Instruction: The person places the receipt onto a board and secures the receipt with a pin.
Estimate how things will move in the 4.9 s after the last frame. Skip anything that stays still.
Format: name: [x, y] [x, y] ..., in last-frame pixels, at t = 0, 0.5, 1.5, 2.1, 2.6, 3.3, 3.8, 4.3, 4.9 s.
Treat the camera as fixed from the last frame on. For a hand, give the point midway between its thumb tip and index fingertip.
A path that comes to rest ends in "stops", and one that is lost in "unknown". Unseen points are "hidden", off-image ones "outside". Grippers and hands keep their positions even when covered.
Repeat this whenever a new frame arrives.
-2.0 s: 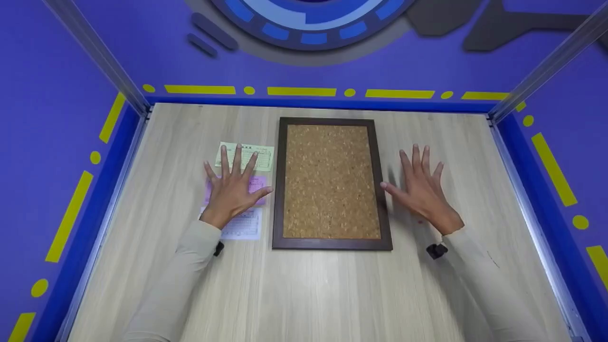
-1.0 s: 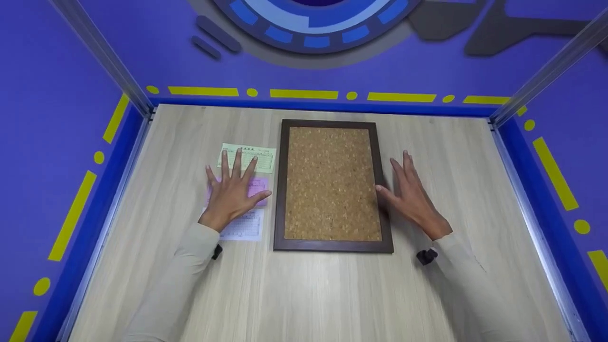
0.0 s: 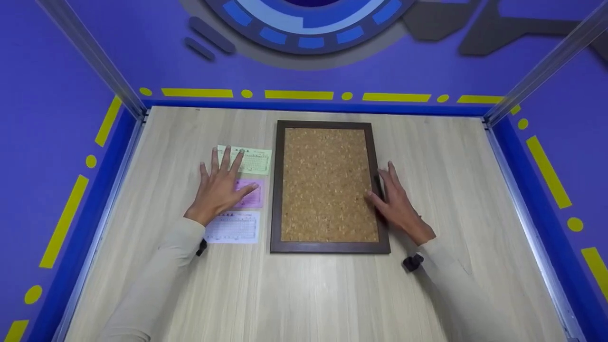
left hand: [253, 172] [245, 164] [232, 158] [229, 158] [223, 159] [225, 152] stops

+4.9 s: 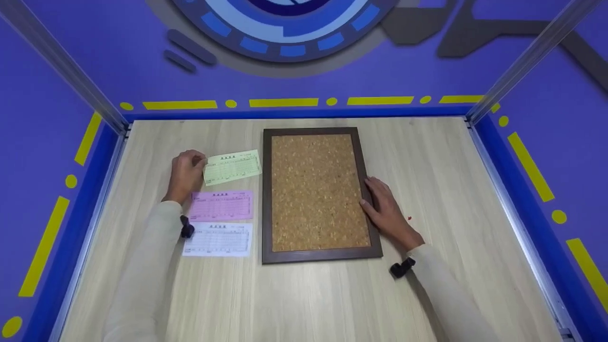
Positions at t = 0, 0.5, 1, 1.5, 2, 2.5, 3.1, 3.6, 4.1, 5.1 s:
light green paper receipt: [232, 167] [229, 165] [232, 164] [234, 162] [237, 162] [237, 169] [242, 171] [249, 174] [258, 178] [274, 181]
left hand: [209, 162] [207, 162] [211, 158] [215, 156] [217, 157] [215, 163] [219, 166] [227, 167] [235, 170] [249, 171]

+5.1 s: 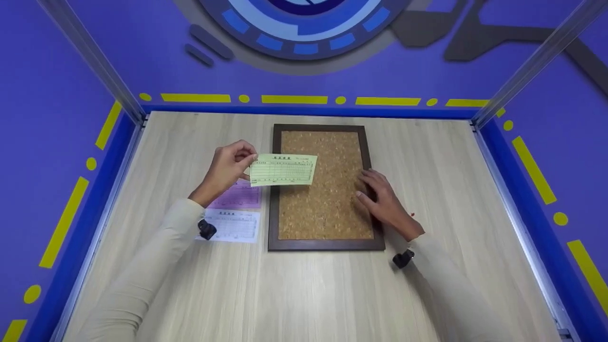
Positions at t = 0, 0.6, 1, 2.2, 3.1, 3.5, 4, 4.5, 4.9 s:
light green paper receipt: [283, 170] [293, 171] [298, 173] [310, 177] [321, 173] [326, 169] [327, 165] [326, 162] [322, 162]
left hand: [260, 160] [269, 162] [274, 164] [286, 167] [297, 165] [302, 162] [304, 158] [304, 153] [301, 153]
right hand: [361, 188] [353, 188] [349, 188] [340, 188] [354, 188] [357, 184] [358, 180] [355, 177] [354, 177]

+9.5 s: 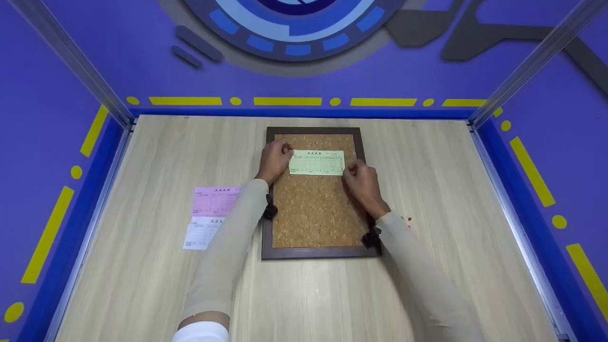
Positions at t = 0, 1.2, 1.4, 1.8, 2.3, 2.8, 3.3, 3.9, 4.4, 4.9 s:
right hand: [350, 173] [376, 181] [378, 182] [383, 187] [391, 192] [398, 193] [403, 198] [408, 204] [409, 206] [406, 213]

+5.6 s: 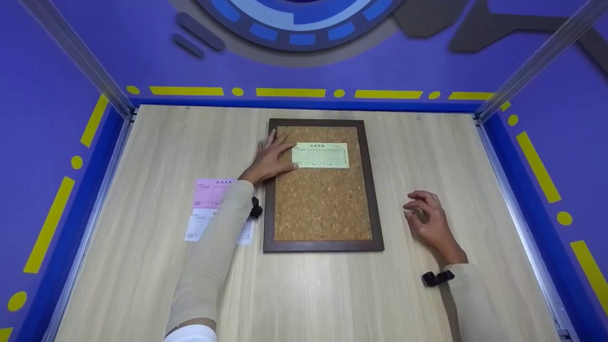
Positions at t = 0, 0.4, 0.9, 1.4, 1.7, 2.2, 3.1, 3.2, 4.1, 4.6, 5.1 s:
small dark push pin: [406, 211] [404, 210] [404, 210] [406, 209] [406, 207] [404, 197] [382, 174] [380, 173] [373, 164] [364, 158] [353, 155]
right hand: [407, 214] [407, 215] [408, 215] [410, 214] [411, 212] [408, 202] [387, 181] [385, 180] [377, 171] [369, 164] [358, 159]

